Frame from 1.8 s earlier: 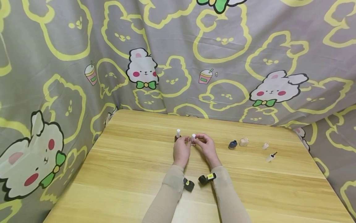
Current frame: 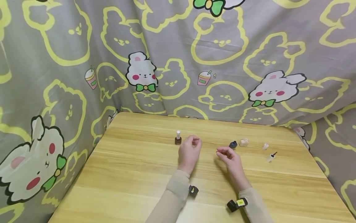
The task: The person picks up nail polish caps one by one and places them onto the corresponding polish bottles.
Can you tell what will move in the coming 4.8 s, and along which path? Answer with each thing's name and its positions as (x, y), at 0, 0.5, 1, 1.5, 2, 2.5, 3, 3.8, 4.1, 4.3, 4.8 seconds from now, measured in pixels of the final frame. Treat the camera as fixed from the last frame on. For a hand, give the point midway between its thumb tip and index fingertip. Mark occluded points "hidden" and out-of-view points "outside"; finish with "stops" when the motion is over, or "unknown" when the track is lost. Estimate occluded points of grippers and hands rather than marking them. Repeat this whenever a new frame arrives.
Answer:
white cap with dark blue brush: (271, 158) (271, 158) (271, 158) (271, 158) (271, 158) (271, 158) (272, 157) (272, 157) (272, 156) (272, 155) (264, 151)
left hand: (201, 140) (212, 147) (219, 151) (227, 154) (230, 147) (233, 144) (235, 144) (236, 147) (235, 147) (234, 148) (233, 152)
right hand: (219, 152) (236, 158) (254, 158) (276, 158) (289, 159) (281, 158) (273, 156) (270, 158) (271, 157) (270, 156) (263, 152)

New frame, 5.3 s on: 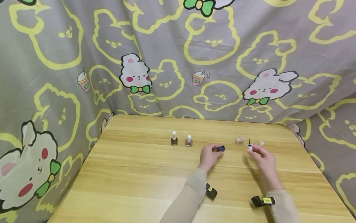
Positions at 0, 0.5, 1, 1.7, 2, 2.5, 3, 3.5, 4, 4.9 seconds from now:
dark blue nail polish bottle: (221, 149) (215, 147) (211, 144) stops
white cap with dark blue brush: (250, 148) (241, 149) (235, 143) (234, 133) (231, 135) (227, 138) (225, 141) (223, 142) (220, 143) (215, 142)
left hand: (224, 151) (218, 148) (214, 145) stops
right hand: (249, 149) (241, 150) (235, 144) (233, 133) (230, 134) (226, 139) (224, 142) (223, 143) (220, 144) (215, 142)

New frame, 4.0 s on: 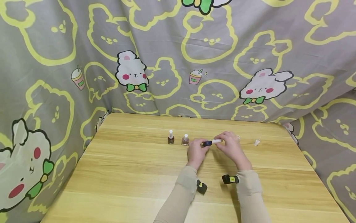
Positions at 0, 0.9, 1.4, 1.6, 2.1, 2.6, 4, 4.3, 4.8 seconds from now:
white cap with dark blue brush: (216, 141) (212, 141) (208, 139) stops
right hand: (216, 143) (212, 141) (212, 136) (213, 135) (210, 136) (207, 137) (205, 138) stops

